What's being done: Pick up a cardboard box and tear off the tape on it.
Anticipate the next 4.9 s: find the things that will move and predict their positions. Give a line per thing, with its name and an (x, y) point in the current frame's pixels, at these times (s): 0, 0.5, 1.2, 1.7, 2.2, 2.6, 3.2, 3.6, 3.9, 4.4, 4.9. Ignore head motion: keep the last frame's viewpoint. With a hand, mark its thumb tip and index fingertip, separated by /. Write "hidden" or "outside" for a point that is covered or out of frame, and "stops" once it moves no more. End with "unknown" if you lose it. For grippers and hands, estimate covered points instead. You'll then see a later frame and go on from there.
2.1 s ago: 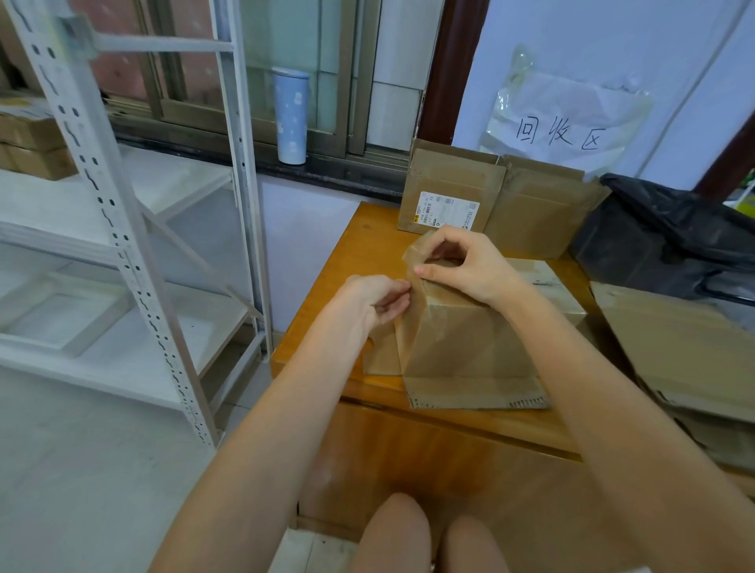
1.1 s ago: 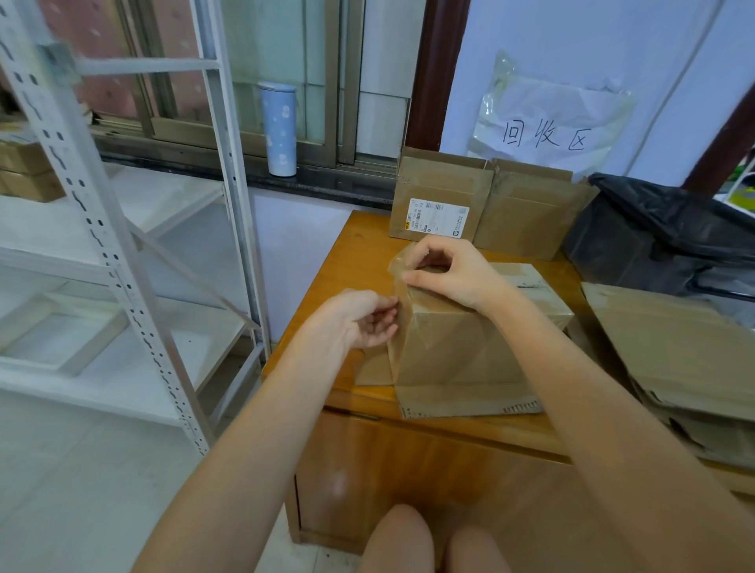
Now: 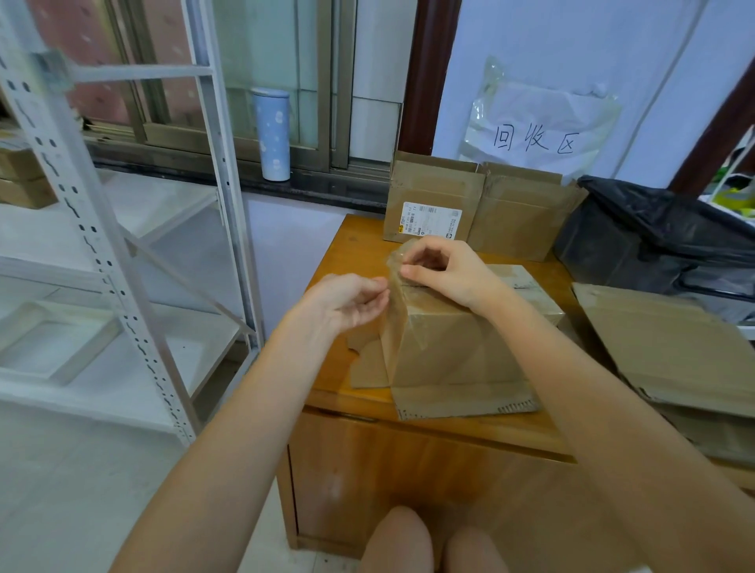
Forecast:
brown cardboard box with notched flap: (460, 337) (462, 334) (465, 334) (466, 337) (454, 323) (439, 327) stops
strip of clear packing tape: (394, 267) (398, 243) (405, 269) (409, 275) (415, 283) (447, 289) (456, 295) (456, 298) (454, 298) (441, 300) (441, 300)
left hand: (390, 290)/(391, 286) (408, 258)/(409, 253) (403, 267)/(409, 250) (417, 289)/(429, 268) (433, 286)/(430, 260) (464, 291)/(450, 283) (471, 301)/(464, 300) (473, 301)/(464, 301) (471, 301)/(464, 300) (456, 306)/(452, 304) (459, 305)/(453, 302)
right hand: (401, 271)/(403, 264) (391, 291)/(401, 252) (402, 279)/(398, 275) (415, 260)/(404, 239) (446, 319)/(462, 320) (434, 357)/(475, 328) (479, 354)/(478, 336) (485, 343)/(478, 332) (484, 343)/(479, 333) (467, 353)/(474, 342) (471, 351)/(468, 344)

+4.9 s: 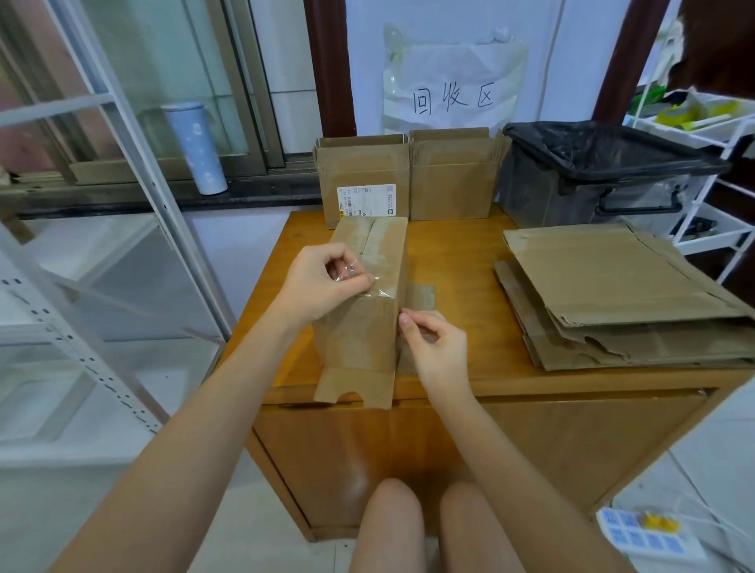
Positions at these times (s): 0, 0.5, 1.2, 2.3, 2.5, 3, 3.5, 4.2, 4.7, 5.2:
brown cardboard box with notched flap: (362, 301) (363, 302) (365, 302) (377, 300) (372, 300) (375, 302) (382, 300) (372, 301) stops
strip of clear packing tape: (356, 275) (355, 276) (361, 276) (375, 252) (370, 265) (368, 262) (385, 258) (369, 233) (363, 239) (373, 250)
left hand: (376, 276)/(368, 275) (376, 277)/(367, 276) (377, 276)/(369, 274) (374, 254)/(375, 263) (369, 251)/(377, 260) (411, 267)/(385, 264) (383, 237)/(379, 239) (358, 201)/(354, 210) (374, 208)/(388, 216) (376, 263)/(370, 235)
right hand: (402, 318)/(399, 311) (403, 303)/(398, 311) (405, 316)/(410, 314) (379, 231)/(374, 225) (381, 255)/(365, 248) (411, 256)/(394, 248) (421, 267)/(395, 261) (399, 303)/(390, 291) (361, 214)/(366, 223) (369, 273)/(365, 240)

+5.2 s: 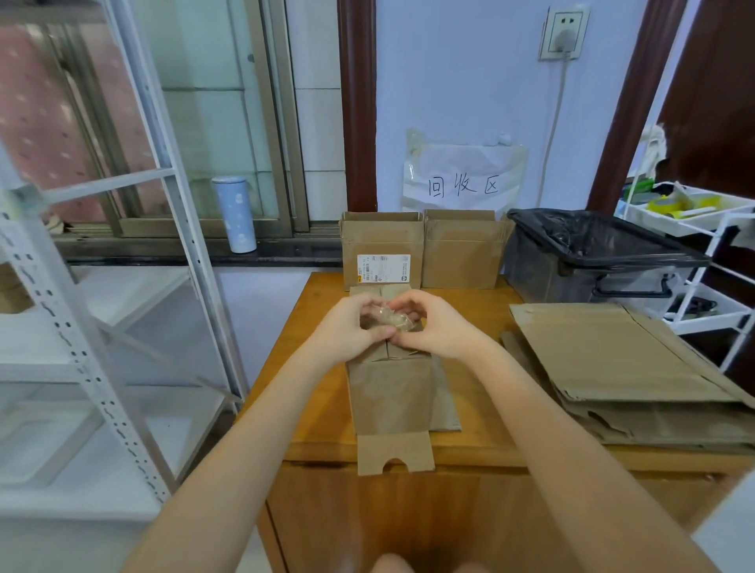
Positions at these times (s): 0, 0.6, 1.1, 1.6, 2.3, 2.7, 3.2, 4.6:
brown cardboard box with notched flap: (389, 364) (395, 367) (393, 367) (396, 367) (403, 370) (403, 371) (401, 377) (404, 367)
strip of clear packing tape: (393, 318) (390, 316) (390, 318) (391, 316) (394, 311) (396, 318) (396, 303) (417, 300)
left hand: (395, 329)/(390, 304) (395, 319)/(396, 311) (391, 321)/(383, 300) (391, 315)/(390, 307) (402, 315)/(398, 311) (410, 333)/(400, 308) (403, 315)/(404, 292) (386, 310)/(385, 302)
right hand: (388, 338)/(386, 309) (394, 322)/(388, 312) (394, 309)/(397, 313) (386, 326)/(381, 321) (389, 322)/(394, 310) (414, 318)/(398, 311) (394, 310)/(392, 294) (415, 304)/(414, 314)

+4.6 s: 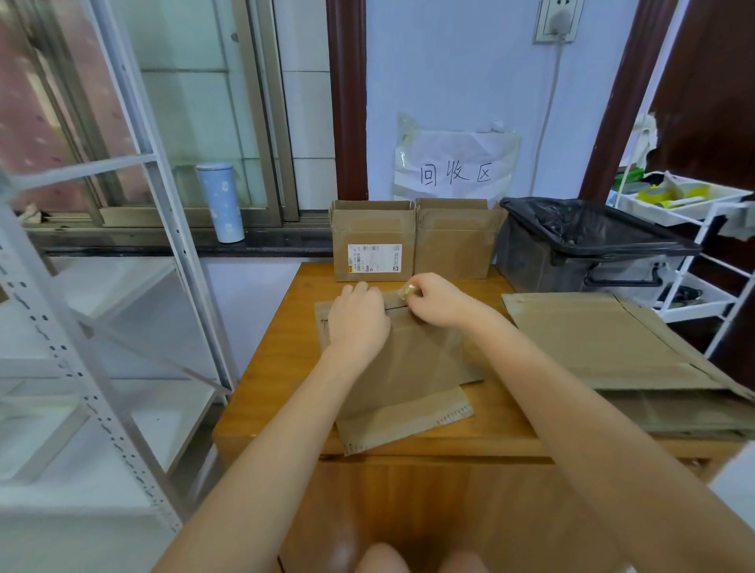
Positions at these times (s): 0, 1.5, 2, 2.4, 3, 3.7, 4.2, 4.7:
strip of clear packing tape: (408, 291) (431, 297) (435, 296) (436, 304) (440, 306) (444, 304) (454, 306) (445, 301)
left hand: (377, 301)/(376, 293) (373, 296)/(375, 292) (396, 304)/(389, 292) (399, 310)/(400, 296) (424, 306)/(422, 292) (423, 308)/(416, 301) stops
right hand: (406, 295)/(406, 304) (423, 287)/(425, 293) (435, 298)/(439, 290) (412, 296)/(441, 303) (432, 294)/(444, 304) (439, 290)/(439, 300) (467, 295)/(467, 314) (446, 311)/(469, 270)

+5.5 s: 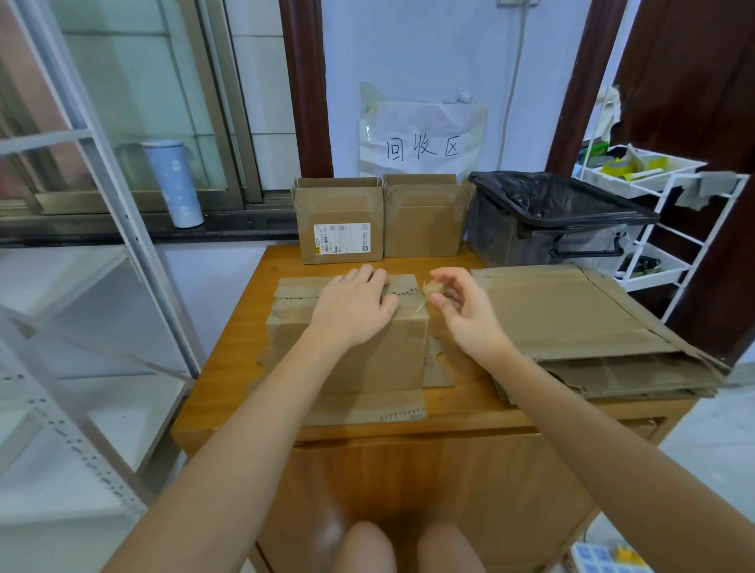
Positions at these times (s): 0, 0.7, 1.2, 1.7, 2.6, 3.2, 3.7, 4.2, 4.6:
strip of clear packing tape: (432, 288) (420, 288) (426, 289) (423, 297) (422, 306) (421, 311) (422, 312) (439, 337) (436, 341)
right hand: (430, 296)/(427, 275) (402, 289)/(403, 274) (423, 298)/(419, 274) (429, 285)/(424, 280) (406, 256)/(421, 291) (414, 277)/(413, 294) (415, 316)/(422, 284) (438, 338)/(443, 297) (435, 346)/(441, 332)

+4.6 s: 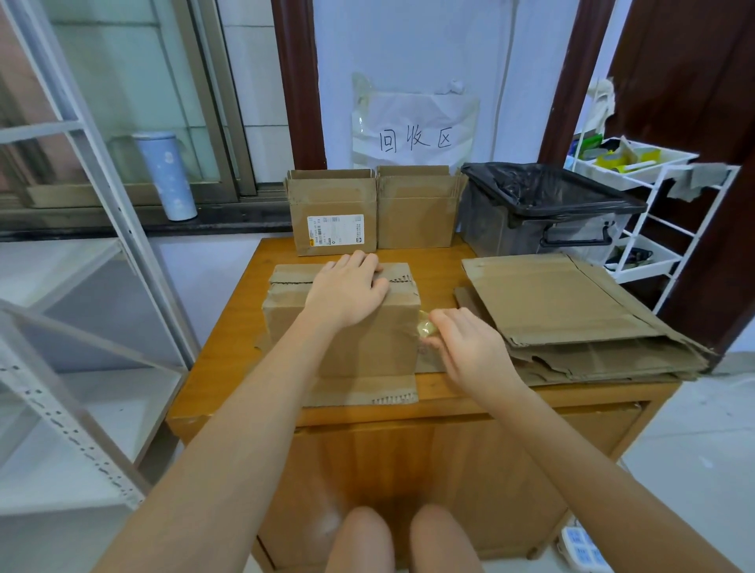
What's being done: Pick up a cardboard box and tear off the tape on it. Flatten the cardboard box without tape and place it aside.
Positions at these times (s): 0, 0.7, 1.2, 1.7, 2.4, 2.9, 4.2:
brown cardboard box with notched flap: (343, 325) (343, 323) (347, 318) (351, 313) (353, 313) (355, 306) (405, 254)
strip of clear packing tape: (426, 327) (407, 326) (418, 319) (422, 313) (421, 329) (447, 254) (535, 200)
left hand: (383, 271)/(376, 267) (380, 270)/(376, 265) (381, 265)/(376, 260) (385, 257)/(374, 253) (383, 258)/(373, 252) (389, 247)/(373, 249) (439, 209)/(420, 216)
right hand: (425, 332)/(431, 319) (408, 323)/(413, 303) (431, 328)/(420, 311) (432, 309)/(428, 293) (422, 334)/(424, 308) (448, 255)/(445, 248) (536, 189)/(544, 197)

